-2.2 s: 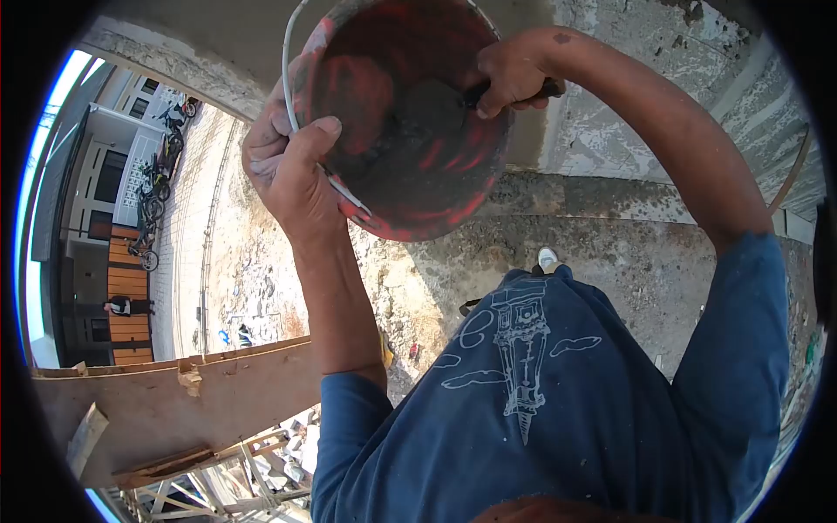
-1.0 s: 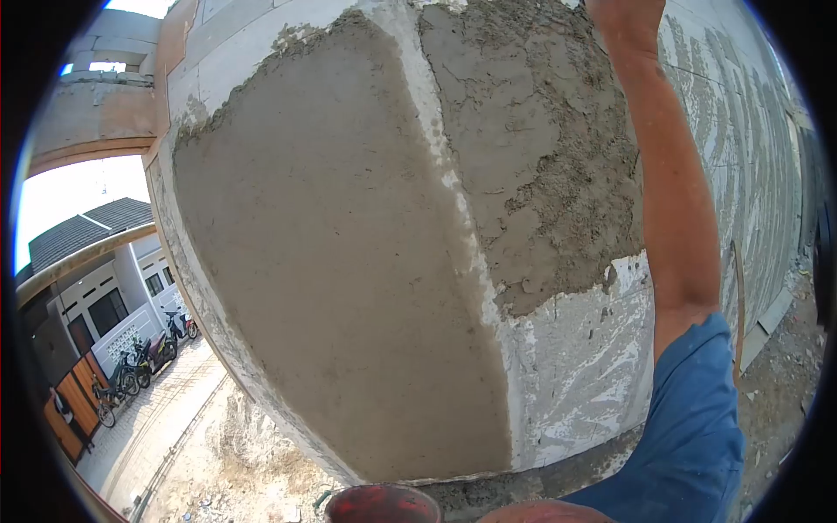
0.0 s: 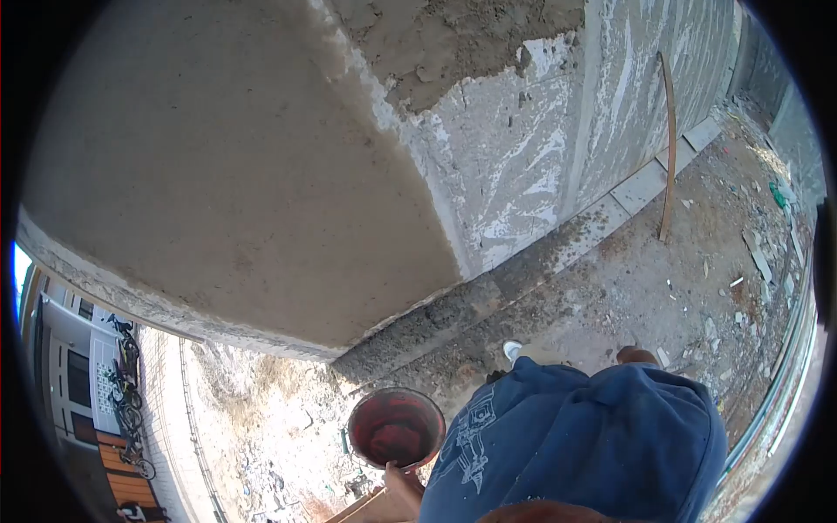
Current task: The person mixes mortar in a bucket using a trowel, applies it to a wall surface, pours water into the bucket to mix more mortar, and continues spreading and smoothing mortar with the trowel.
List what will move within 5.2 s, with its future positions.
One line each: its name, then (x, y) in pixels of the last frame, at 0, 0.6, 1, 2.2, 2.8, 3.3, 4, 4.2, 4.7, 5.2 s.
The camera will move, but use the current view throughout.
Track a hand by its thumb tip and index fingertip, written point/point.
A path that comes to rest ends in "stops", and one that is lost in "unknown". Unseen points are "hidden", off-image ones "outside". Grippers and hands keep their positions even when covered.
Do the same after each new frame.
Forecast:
red mortar-stained bucket: (396, 429) (416, 441) (416, 411) (591, 373) (596, 376) (605, 382) (582, 375) (563, 369) (507, 337) (493, 315)
black-handled trowel: hidden (599, 362) (517, 361) (603, 379) (608, 383) (618, 388) (600, 373) (581, 364) (520, 328) (558, 252)
white and orange cup: hidden hidden hidden (639, 423) (635, 425) (621, 410) (643, 406) hidden hidden hidden
left hand: (393, 462)/(390, 460) (407, 427)/(404, 423) (408, 442)/(406, 438) (576, 376)/(572, 369) (583, 382)/(580, 383) (587, 387)/(585, 389) (565, 392)/(562, 392) (547, 390)/(543, 385) (495, 362)/(492, 360) (495, 332)/(490, 333)
right hand: (622, 364)/(623, 362) (592, 387)/(597, 391) (543, 374)/(537, 369) (617, 437)/(625, 437) (623, 428)/(626, 432) (613, 413)/(613, 417) (638, 412)/(648, 405) (603, 383)/(614, 368) (535, 336)/(533, 326) (572, 258)/(570, 252)

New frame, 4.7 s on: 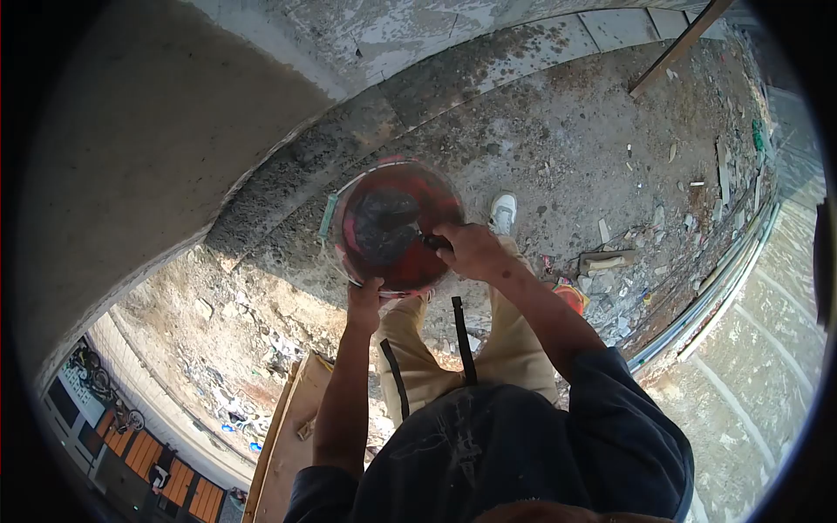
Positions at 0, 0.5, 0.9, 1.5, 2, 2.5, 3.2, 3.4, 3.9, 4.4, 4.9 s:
red mortar-stained bucket: (398, 228) (379, 166) (376, 170) (369, 174) (369, 178) (374, 168) (373, 170) (374, 170) (375, 168) (374, 169) (379, 164)
black-handled trowel: (418, 233) (494, 74) (499, 51) (474, 94) (522, 46) (493, 54) (490, 75) (479, 96) (492, 68) (454, 80) (432, 89)
left hand: (379, 279)/(375, 268) (382, 201)/(375, 196) (373, 200)/(373, 199) (343, 201)/(343, 199) (347, 207)/(334, 214) (350, 192)/(338, 200) (353, 194)/(333, 204) (351, 194)/(337, 203) (354, 193)/(338, 197) (356, 199)/(337, 195) (353, 184)/(343, 195)
right hand: (445, 253)/(443, 228) (517, 89)/(515, 78) (512, 65)/(514, 61) (480, 111)/(483, 112) (512, 61)/(516, 61) (492, 76)/(500, 66) (481, 100)/(489, 92) (473, 121)/(481, 113) (501, 84)/(504, 81) (471, 95)/(472, 81) (436, 103)/(441, 96)

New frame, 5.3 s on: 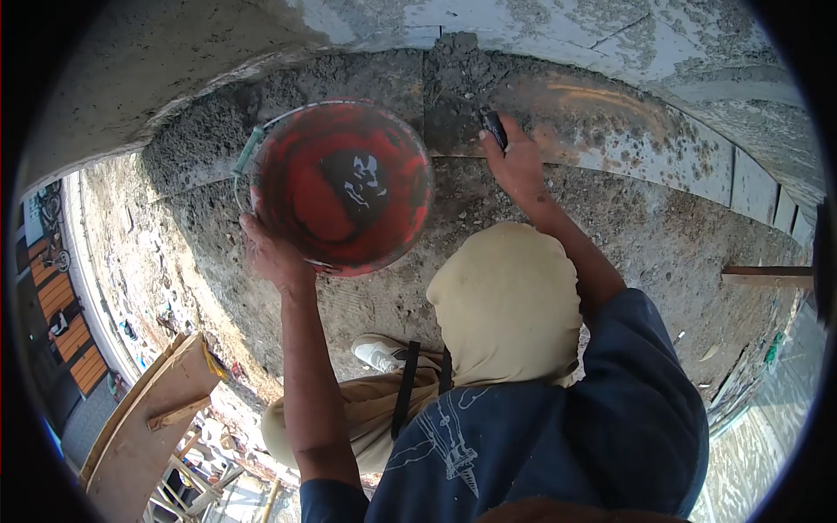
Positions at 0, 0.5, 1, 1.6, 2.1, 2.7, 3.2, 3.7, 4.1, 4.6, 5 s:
black-handled trowel: (473, 94) (560, 163) (448, 117) (440, 131) (447, 118) (447, 125) (462, 151) (460, 157) (493, 141) (474, 98) (400, 104)
left hand: (270, 216)/(244, 203) (252, 218)/(255, 206) (262, 221)/(250, 204) (255, 213)/(260, 202) (263, 229)/(244, 220) (273, 236)/(246, 211) (270, 229)/(249, 221) (277, 229)/(251, 214) (274, 229)/(251, 214) (274, 235)/(247, 209) (267, 230)/(247, 215)
right hand: (484, 136)/(495, 117) (542, 200)/(556, 190) (444, 149)/(458, 136) (468, 174)/(472, 140) (461, 158)/(463, 142) (473, 154)/(472, 153) (479, 181)/(487, 170) (472, 193)/(477, 189) (515, 170)/(518, 160) (480, 118)/(480, 123) (415, 113)/(415, 123)

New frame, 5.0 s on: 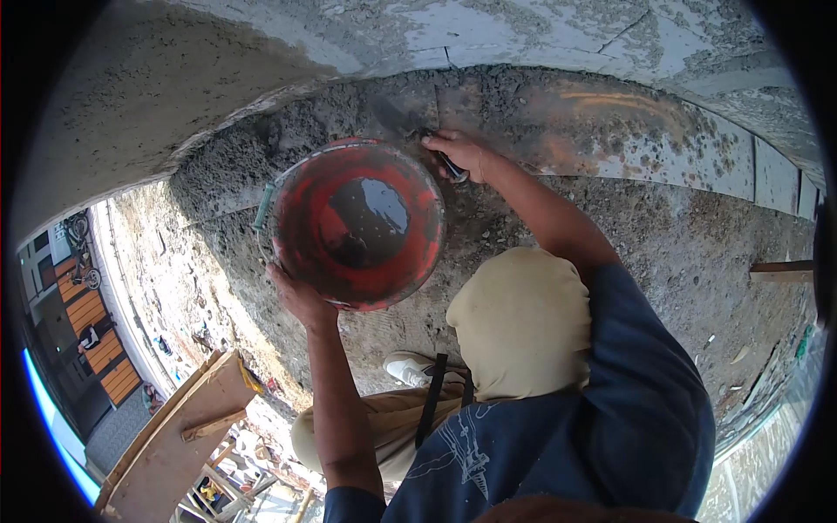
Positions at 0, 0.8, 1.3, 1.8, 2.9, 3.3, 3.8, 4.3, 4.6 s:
red mortar-stained bucket: (357, 224) (356, 225) (357, 223) (367, 216) (370, 224) (354, 227) (185, 326) (182, 364) (203, 328)
black-handled trowel: (413, 131) (478, 119) (511, 138) (515, 97) (530, 93) (465, 107) (499, 118) (395, 149) (346, 180)
left hand: (295, 261)/(275, 247) (288, 258)/(279, 252) (294, 259)/(273, 249) (300, 246)/(286, 230) (350, 274)/(359, 263) (341, 281)/(342, 268) (205, 370)/(209, 367) (202, 395)/(206, 392) (214, 368)/(218, 367)
right hand: (429, 139)/(430, 148) (492, 140)/(493, 139) (542, 149)/(550, 136) (539, 122)/(549, 106) (557, 118)/(560, 98) (502, 139)/(506, 118) (537, 166)/(565, 137) (447, 185)/(461, 161) (362, 199)/(378, 178)

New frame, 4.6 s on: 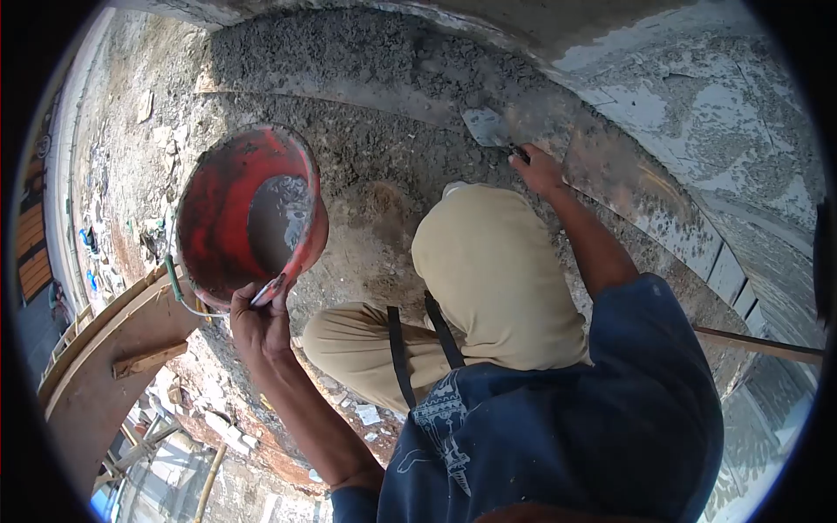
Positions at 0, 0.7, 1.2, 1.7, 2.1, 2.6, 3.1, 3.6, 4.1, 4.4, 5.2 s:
red mortar-stained bucket: (250, 218) (306, 158) (305, 156) (316, 142) (330, 127) (334, 123) (325, 132) (327, 129) (329, 124) (333, 114) (331, 130)
black-handled trowel: (498, 137) (456, 121) (594, 166) (516, 136) (485, 88) (509, 106) (493, 107) (422, 51) (450, 45) (390, 75) (409, 52)
left hand: (249, 283)/(255, 283) (262, 199)/(276, 201) (229, 198)/(250, 197) (231, 191)/(262, 181) (262, 167)/(257, 169) (269, 164)/(258, 163) (253, 173)/(259, 173) (257, 167)/(265, 173) (259, 160)/(266, 162) (256, 146)/(283, 149) (267, 173)/(257, 175)
right hand: (514, 162)/(525, 153) (481, 140)/(489, 137) (583, 176)/(589, 181) (505, 168)/(522, 164) (482, 121)/(497, 107) (506, 136)/(526, 125) (508, 141)/(515, 126) (421, 55)/(438, 49) (461, 63)/(476, 53) (426, 90)/(434, 71) (406, 60)/(424, 56)

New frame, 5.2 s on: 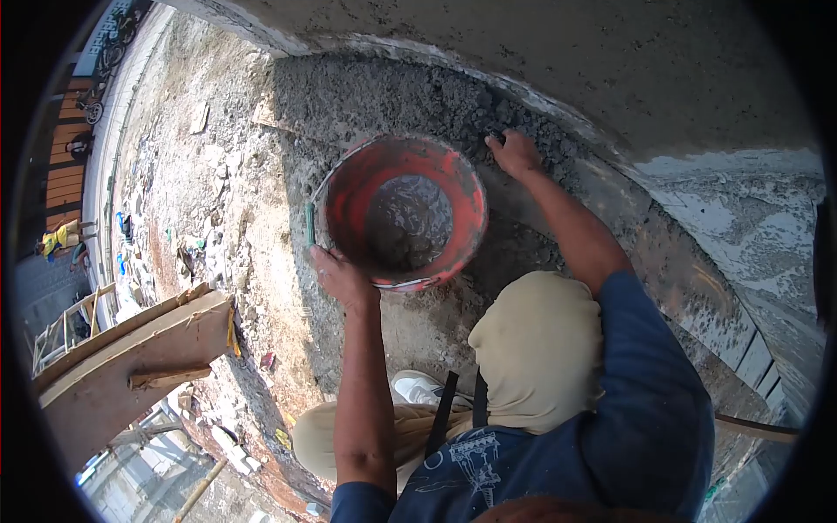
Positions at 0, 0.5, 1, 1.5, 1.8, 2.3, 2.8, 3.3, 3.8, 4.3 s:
red mortar-stained bucket: (403, 212) (405, 208) (399, 215) (403, 210) (413, 206) (419, 204) (386, 227) (388, 225) (398, 216) (398, 217)
black-handled trowel: (492, 131) (507, 120) (522, 174) (551, 161) (545, 155) (467, 176) (475, 182) (483, 130) (459, 139) (448, 121)
left hand: (329, 249)/(317, 246) (322, 236)/(334, 239) (325, 249)/(326, 250) (328, 243)/(318, 242) (330, 235)/(336, 237) (332, 228)/(342, 224) (320, 265)/(321, 258) (317, 265)/(329, 259) (314, 256)/(335, 258) (313, 258)/(338, 260)
right hand: (489, 141)/(506, 137) (521, 144)/(535, 134) (551, 220)/(558, 201) (567, 171)/(575, 163) (552, 165)/(566, 156) (524, 210)/(531, 185) (490, 196)/(497, 187) (499, 147)/(492, 165) (456, 152)/(471, 148) (451, 133)/(469, 122)

